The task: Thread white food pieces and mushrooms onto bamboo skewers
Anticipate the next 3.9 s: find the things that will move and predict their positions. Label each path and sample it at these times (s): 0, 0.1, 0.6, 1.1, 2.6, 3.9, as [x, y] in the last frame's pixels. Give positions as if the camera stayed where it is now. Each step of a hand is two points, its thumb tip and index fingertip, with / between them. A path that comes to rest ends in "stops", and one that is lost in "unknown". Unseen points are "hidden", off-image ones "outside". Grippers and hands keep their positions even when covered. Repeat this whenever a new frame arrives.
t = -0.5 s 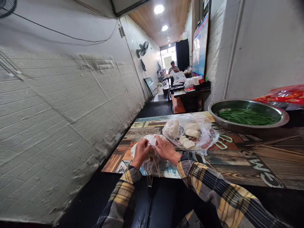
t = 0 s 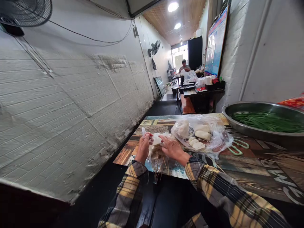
plastic bag of skewered white slices: [157, 152] [157, 152] [164, 151] [164, 151] stops
bamboo skewer with a white slice: hidden hidden hidden hidden [171, 155] [167, 144]
left hand: [149, 134]/[153, 137] [148, 134]/[152, 137] [162, 137]/[163, 141] [168, 131]/[167, 131] [164, 129]/[166, 131] [165, 130]/[167, 131]
right hand: [164, 147]/[159, 137] [167, 145]/[163, 138] [184, 143]/[180, 143] [215, 158]/[216, 160] [180, 167]/[180, 171] [169, 156]/[170, 158]

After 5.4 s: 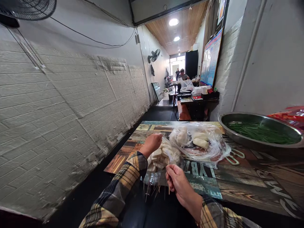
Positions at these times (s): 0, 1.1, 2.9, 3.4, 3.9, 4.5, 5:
plastic bag of skewered white slices: [161, 161] [162, 158] [159, 160] [157, 160] [157, 160] [159, 160] [167, 166]
left hand: [160, 138]/[161, 140] [157, 148]/[158, 144] [175, 156]/[179, 152] [174, 159]/[179, 161] [174, 160]/[179, 161] [176, 158]/[180, 158] [168, 151]/[168, 152]
right hand: [165, 163]/[166, 170] [173, 145]/[170, 153] unknown

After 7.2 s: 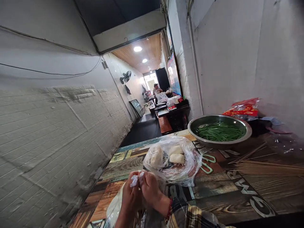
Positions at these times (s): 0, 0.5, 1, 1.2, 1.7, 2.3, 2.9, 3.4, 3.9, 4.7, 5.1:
plastic bag of skewered white slices: [128, 204] [137, 196] [132, 200] [129, 204] [129, 211] [129, 213] [131, 214] [141, 216] [138, 220] [134, 221] [133, 226]
left hand: [138, 175]/[141, 176] [148, 184]/[145, 180] [146, 180]/[146, 186] [143, 179]/[144, 185] [136, 180]/[140, 184] [149, 186]/[153, 181] [150, 183]/[157, 176] [152, 178]/[154, 179] [136, 191]/[136, 200] [138, 195]/[143, 181] [136, 194]/[143, 188]
right hand: [140, 174]/[137, 181] [142, 175]/[143, 178] [145, 189]/[140, 176] [143, 195]/[141, 188] [144, 186]/[145, 194] [144, 183]/[140, 190] unknown

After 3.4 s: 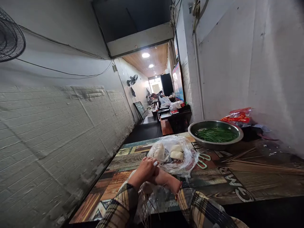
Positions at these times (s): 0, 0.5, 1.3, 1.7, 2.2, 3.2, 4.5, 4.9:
plastic bag of skewered white slices: [146, 193] [144, 194] [141, 196] [140, 199] [142, 198] [145, 195] [139, 198] [140, 196]
left hand: [156, 166]/[157, 168] [144, 173]/[143, 180] [144, 178]/[148, 168] [144, 175]/[148, 172] [142, 175]/[145, 174] [138, 176]/[142, 174] [139, 171]/[141, 173] [139, 171]/[142, 173]
right hand: [142, 175]/[144, 176] [147, 166]/[146, 179] [149, 179]/[146, 180] [148, 173]/[147, 175] [150, 173]/[150, 173] [152, 180]/[156, 186] [148, 171]/[150, 187] [152, 171]/[152, 187]

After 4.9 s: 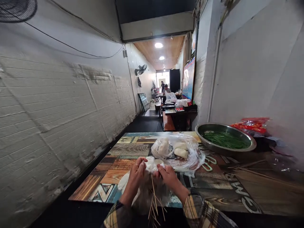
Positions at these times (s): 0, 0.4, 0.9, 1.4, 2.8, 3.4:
plastic bag of skewered white slices: [145, 185] [145, 180] [156, 170] [146, 176] [144, 186] [145, 184]
left hand: [146, 160]/[148, 162] [155, 169]/[153, 172] unknown
right hand: [159, 162]/[158, 178] [151, 167]/[152, 166] [153, 165]/[151, 166] [151, 167]/[151, 172] [155, 174]/[150, 175] [157, 168]/[152, 169]

